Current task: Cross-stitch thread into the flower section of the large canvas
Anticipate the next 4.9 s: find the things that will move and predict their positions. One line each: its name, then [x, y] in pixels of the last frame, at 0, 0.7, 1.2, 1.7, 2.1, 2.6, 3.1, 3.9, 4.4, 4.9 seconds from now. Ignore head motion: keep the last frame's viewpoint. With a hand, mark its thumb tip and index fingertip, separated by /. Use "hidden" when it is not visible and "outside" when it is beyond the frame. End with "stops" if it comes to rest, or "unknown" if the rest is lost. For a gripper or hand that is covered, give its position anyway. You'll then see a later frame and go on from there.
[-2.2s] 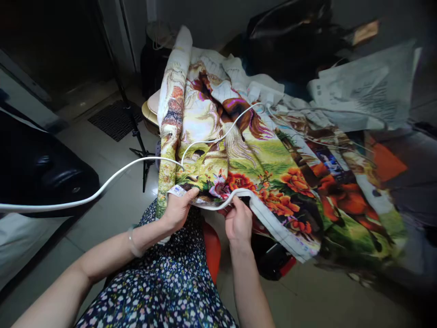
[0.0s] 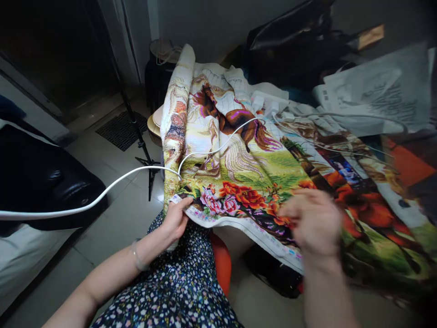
needle with green thread: [279, 213] [197, 200] [197, 202] [194, 209] [194, 210] [197, 208] stops
right hand: [268, 196]/[264, 196] [201, 200]/[194, 201] [201, 202]/[193, 202] [198, 206]/[195, 211] [195, 208]/[195, 209] [202, 208]/[196, 208] stops

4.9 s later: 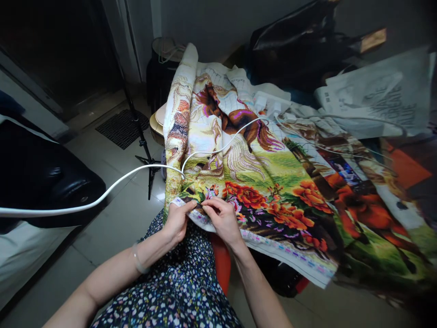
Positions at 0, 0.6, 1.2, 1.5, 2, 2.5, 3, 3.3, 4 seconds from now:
needle with green thread: [200, 204] [200, 204] [200, 205] [196, 202] [234, 215] [284, 232] [198, 200] stops

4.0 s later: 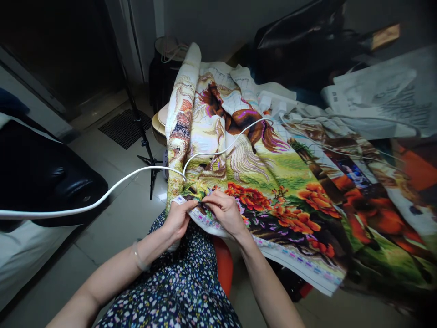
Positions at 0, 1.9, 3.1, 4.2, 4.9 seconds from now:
needle with green thread: [201, 202] [283, 233] [198, 213] [199, 207] [201, 207]
right hand: [207, 201]/[200, 204] [270, 209]/[270, 210] [206, 216]/[199, 217] [206, 209]/[198, 208] [208, 209]/[201, 209]

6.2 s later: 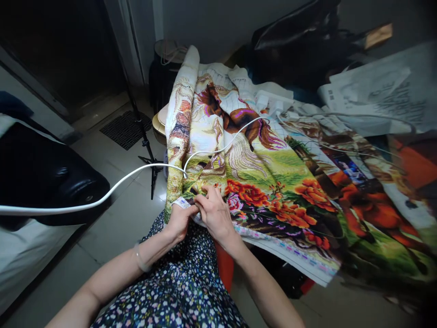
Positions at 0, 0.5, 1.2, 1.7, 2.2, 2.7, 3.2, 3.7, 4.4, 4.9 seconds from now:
needle with green thread: [194, 197] [196, 199] [199, 202] [202, 205] [200, 204] [200, 206] [202, 206] [200, 209] stops
left hand: [203, 205]/[199, 196] [202, 206]/[198, 197] [198, 204]/[194, 189] [200, 204]/[198, 191] [200, 204]/[197, 192] [201, 206]/[197, 201] stops

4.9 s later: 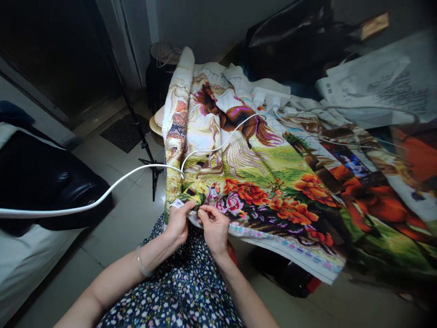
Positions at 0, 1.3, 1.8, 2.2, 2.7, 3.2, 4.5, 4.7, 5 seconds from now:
left hand: [197, 200]/[194, 199] [200, 203]/[198, 202] [194, 203]/[192, 190] [196, 202]/[192, 189] [196, 203]/[194, 192] stops

